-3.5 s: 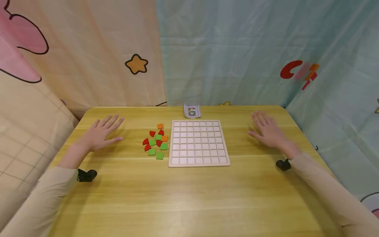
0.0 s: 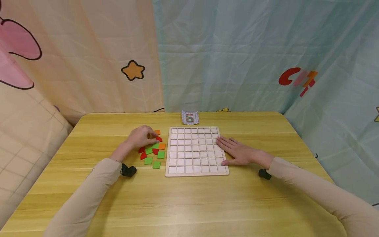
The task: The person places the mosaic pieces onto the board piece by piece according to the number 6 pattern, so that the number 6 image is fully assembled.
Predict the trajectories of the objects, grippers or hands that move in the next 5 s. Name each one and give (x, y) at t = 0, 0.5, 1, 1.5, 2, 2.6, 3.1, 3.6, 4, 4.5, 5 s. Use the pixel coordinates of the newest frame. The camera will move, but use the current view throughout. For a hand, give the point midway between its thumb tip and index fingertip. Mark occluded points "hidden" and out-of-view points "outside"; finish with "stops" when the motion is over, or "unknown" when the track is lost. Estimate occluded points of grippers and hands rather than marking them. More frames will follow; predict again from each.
red quarter-circle tile: (159, 139) (159, 139) (161, 139) (169, 138) (178, 136) (190, 135) (198, 134) (201, 135) stops
left hand: (156, 140) (156, 140) (159, 140) (167, 140) (175, 138) (188, 136) (196, 136) (199, 135) stops

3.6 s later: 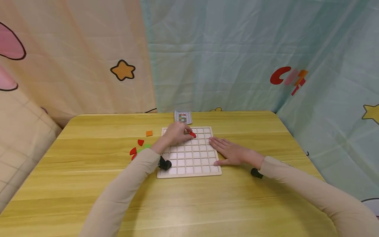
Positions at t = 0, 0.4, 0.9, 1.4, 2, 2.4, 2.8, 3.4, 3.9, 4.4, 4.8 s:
left hand: (192, 136) (192, 136) (192, 136) (193, 136) (192, 136) (191, 135) (190, 132) (180, 128) (165, 127) (151, 129) (147, 132)

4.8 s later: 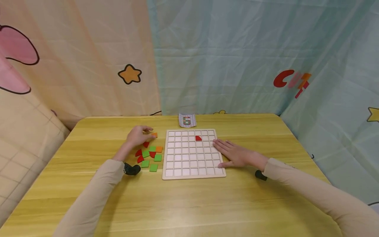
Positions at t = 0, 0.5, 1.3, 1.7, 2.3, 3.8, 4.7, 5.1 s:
orange square tile: (155, 135) (155, 135) (154, 136) (155, 134) (164, 133) (190, 136) (192, 138) (193, 138)
left hand: (152, 133) (151, 136) (152, 136) (152, 135) (162, 133) (188, 137) stops

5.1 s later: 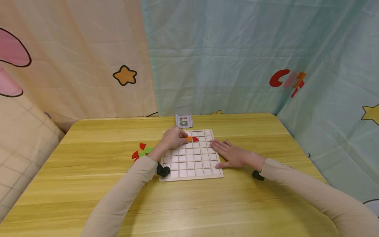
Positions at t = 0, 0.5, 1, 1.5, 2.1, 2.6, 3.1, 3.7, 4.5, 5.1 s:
left hand: (187, 139) (188, 139) (187, 139) (181, 137) (167, 136) (154, 138) (142, 140) (140, 144) stops

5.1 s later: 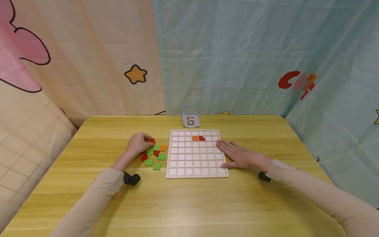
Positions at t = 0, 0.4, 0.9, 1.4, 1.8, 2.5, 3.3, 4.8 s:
red quarter-circle tile: (153, 142) (153, 140) (159, 137) (170, 136) (179, 135) (186, 136) (189, 138) (189, 139)
left hand: (151, 142) (152, 141) (158, 138) (169, 137) (179, 136) (187, 137) (189, 138) (180, 138)

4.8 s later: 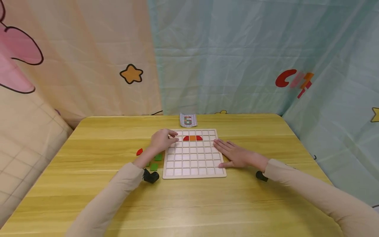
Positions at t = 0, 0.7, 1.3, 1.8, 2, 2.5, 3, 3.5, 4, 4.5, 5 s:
green square tile: (159, 157) (159, 157) (159, 157) (159, 157) (159, 157) (161, 155) (170, 148) (180, 144) (183, 144) stops
left hand: (177, 138) (161, 143) (158, 156) (157, 158) (156, 159) (159, 157) (169, 150) (178, 145) (183, 144) stops

